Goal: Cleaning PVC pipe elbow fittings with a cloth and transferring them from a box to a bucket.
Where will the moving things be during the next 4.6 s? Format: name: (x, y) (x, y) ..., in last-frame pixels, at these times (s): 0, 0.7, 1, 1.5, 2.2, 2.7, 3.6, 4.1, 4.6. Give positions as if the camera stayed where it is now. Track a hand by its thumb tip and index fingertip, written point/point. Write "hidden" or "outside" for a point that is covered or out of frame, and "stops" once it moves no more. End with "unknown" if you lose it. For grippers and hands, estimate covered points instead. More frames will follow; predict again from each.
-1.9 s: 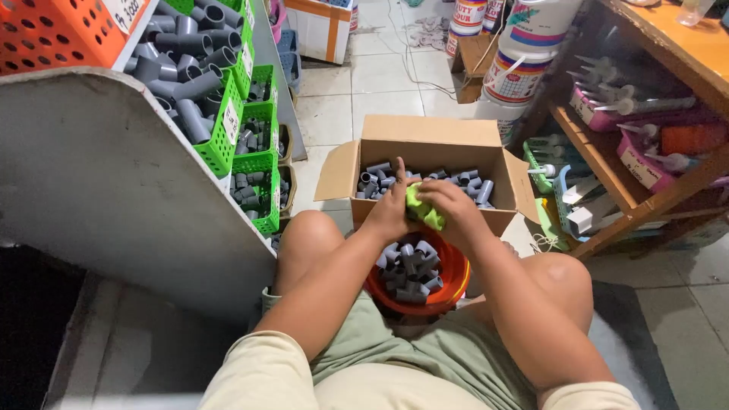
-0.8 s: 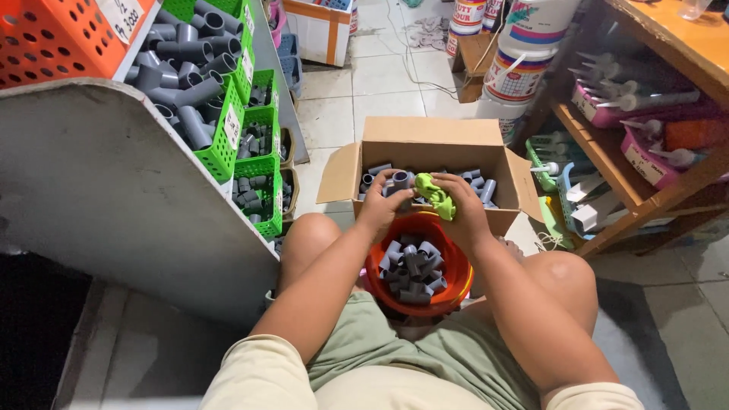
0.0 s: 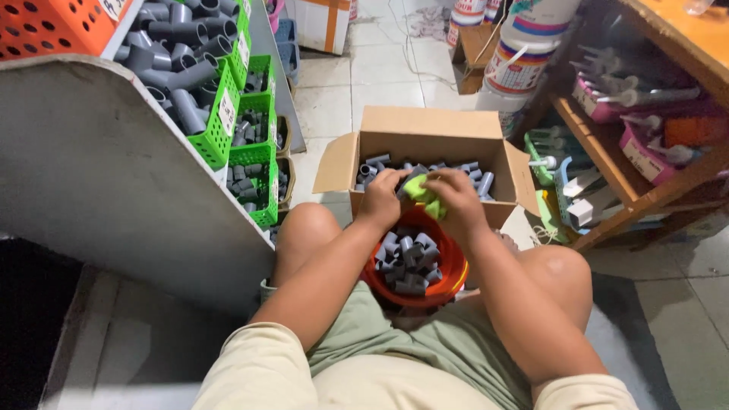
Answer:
lime green cloth: (424, 195) (430, 193) (423, 199) (428, 192) (439, 184) (420, 212) (427, 202) (430, 195) (441, 183)
left hand: (419, 194)/(410, 173) (406, 196)/(408, 168) (407, 196)/(407, 169) (410, 197)/(410, 174) (405, 203)/(414, 182) (415, 186)/(406, 171) (399, 181)/(412, 163) (401, 183)/(413, 164) (419, 185)/(416, 171)
right hand: (422, 202)/(424, 186) (429, 200)/(428, 182) (424, 203)/(417, 188) (426, 197)/(426, 179) (440, 194)/(436, 172) (412, 209)/(415, 194) (427, 195)/(434, 182) (429, 187)/(432, 179) (440, 177)/(447, 171)

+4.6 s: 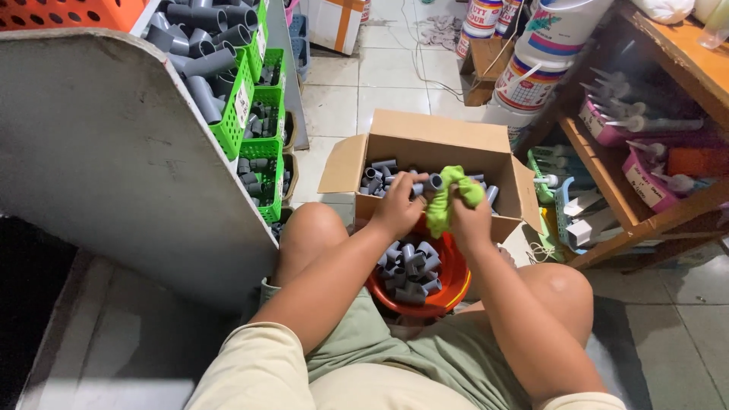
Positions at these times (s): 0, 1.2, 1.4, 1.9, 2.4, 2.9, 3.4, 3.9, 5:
lime green cloth: (449, 196) (511, 180) (523, 176) (527, 177) (514, 185) (445, 191) (439, 186) (440, 172) (438, 191)
left hand: (427, 196)/(425, 182) (436, 247)/(426, 241) (415, 223)/(403, 221) (306, 181)/(304, 182) (329, 166)/(327, 162) (333, 154)/(324, 158) (338, 140)/(333, 145) (315, 157)/(314, 162) (399, 178)/(424, 194)
right hand: (449, 189)/(456, 184) (516, 173)/(526, 174) (523, 169)/(533, 170) (534, 166)/(540, 161) (517, 171)/(513, 167) (451, 191)/(451, 184) (438, 190)/(443, 184) (444, 175)/(446, 170) (432, 201)/(443, 177)

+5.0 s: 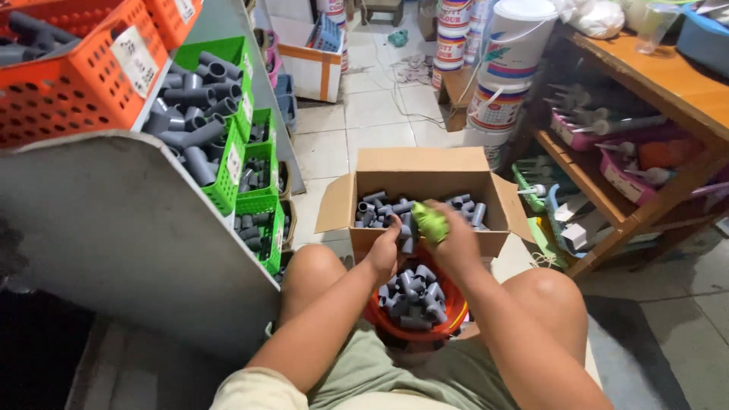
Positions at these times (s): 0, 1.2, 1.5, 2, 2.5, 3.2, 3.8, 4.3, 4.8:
lime green cloth: (429, 222) (429, 223) (409, 244) (428, 234) (428, 228) (405, 255) (409, 249) (409, 243) (425, 227)
gray PVC pipe fitting: (407, 233) (416, 238) (413, 238) (407, 240) (412, 243) (405, 223) (405, 226) (407, 218) (405, 216)
left hand: (393, 215)/(418, 227) (401, 214)/(417, 222) (391, 208)/(402, 218) (408, 221)/(421, 225) (411, 225)/(419, 224) (402, 210)/(425, 227) (398, 218)/(412, 225) (400, 212)/(415, 214) (408, 214)/(409, 204)
right hand: (425, 232)/(432, 209) (429, 233)/(428, 216) (412, 255)/(408, 234) (425, 244)/(426, 224) (424, 238)/(426, 220) (405, 264)/(401, 251) (412, 258)/(411, 235) (409, 254)/(409, 230) (423, 240)/(426, 218)

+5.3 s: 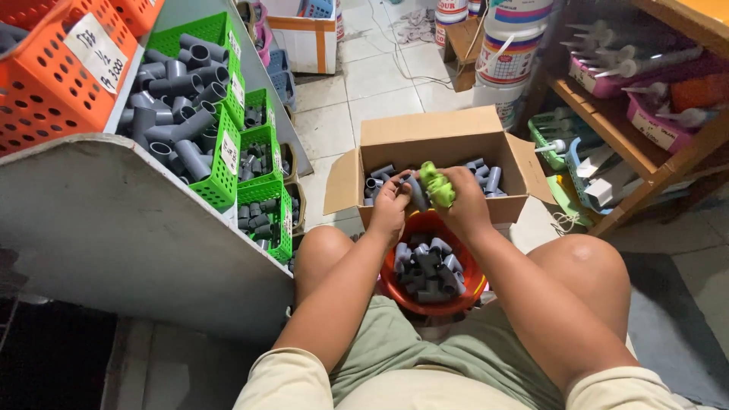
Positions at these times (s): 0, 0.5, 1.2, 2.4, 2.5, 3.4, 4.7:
lime green cloth: (436, 184) (435, 189) (428, 198) (432, 203) stops
gray PVC pipe fitting: (413, 191) (413, 183) (406, 179) (408, 203) (404, 202) (405, 211) (409, 206)
left hand: (410, 182)/(410, 169) (411, 185)/(408, 170) (403, 183)/(407, 168) (406, 192)/(398, 189) (400, 189)/(392, 186) (400, 182)/(396, 184) (394, 185)/(409, 194)
right hand: (434, 200)/(434, 175) (435, 199)/(433, 178) (422, 206)/(424, 184) (427, 200)/(426, 188) (422, 203)/(422, 190) (417, 205)/(421, 192) (416, 205)/(424, 191)

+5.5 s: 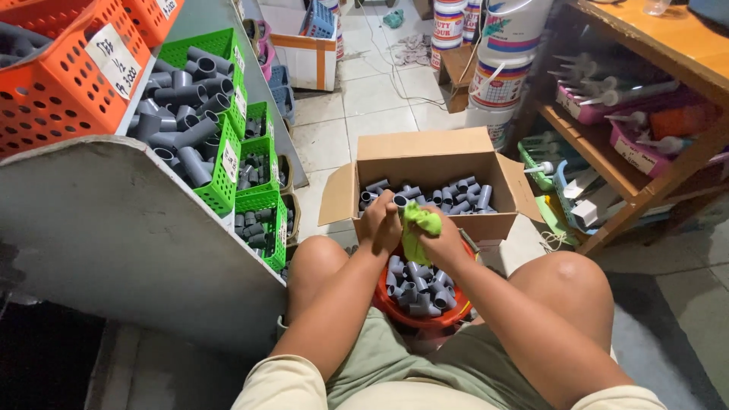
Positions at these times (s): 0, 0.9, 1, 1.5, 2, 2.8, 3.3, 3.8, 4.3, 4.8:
gray PVC pipe fitting: (400, 205) (401, 214) (401, 213) (394, 208) (407, 204) (401, 212) (397, 216) (396, 217) (396, 222) (402, 208)
left hand: (394, 206)/(396, 213) (395, 196)/(400, 196) (399, 198)/(401, 194) (381, 193)/(405, 201) (392, 197)/(406, 195) (398, 200)/(410, 196) (396, 203)/(409, 201) (394, 198)/(411, 192) (395, 204)/(408, 199) (390, 201)/(402, 197)

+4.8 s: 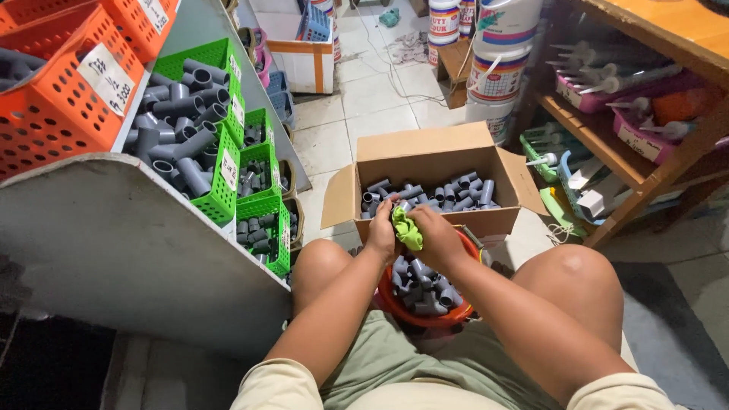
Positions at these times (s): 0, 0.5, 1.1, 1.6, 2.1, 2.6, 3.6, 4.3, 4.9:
lime green cloth: (406, 229) (406, 223) (418, 210) (405, 224) (398, 229) (403, 235) (413, 228) (420, 233) (440, 228)
gray PVC pipe fitting: (403, 207) (404, 213) (404, 220) (394, 213) (382, 206) (388, 209) (389, 215) (398, 216) (414, 199)
left hand: (390, 201)/(402, 196) (387, 196)/(399, 196) (398, 190)/(411, 192) (377, 192)/(411, 197) (366, 189)/(398, 204) (365, 191)/(399, 198) (358, 197)/(390, 201) (387, 193)/(394, 197) (408, 204)/(411, 194)
right hand: (406, 237)/(408, 216) (407, 233)/(408, 211) (417, 218)/(414, 198) (402, 232)/(402, 212) (396, 240)/(394, 225) (404, 238)/(399, 226) (404, 238)/(403, 213) (417, 242)/(410, 220) (427, 220)/(429, 205)

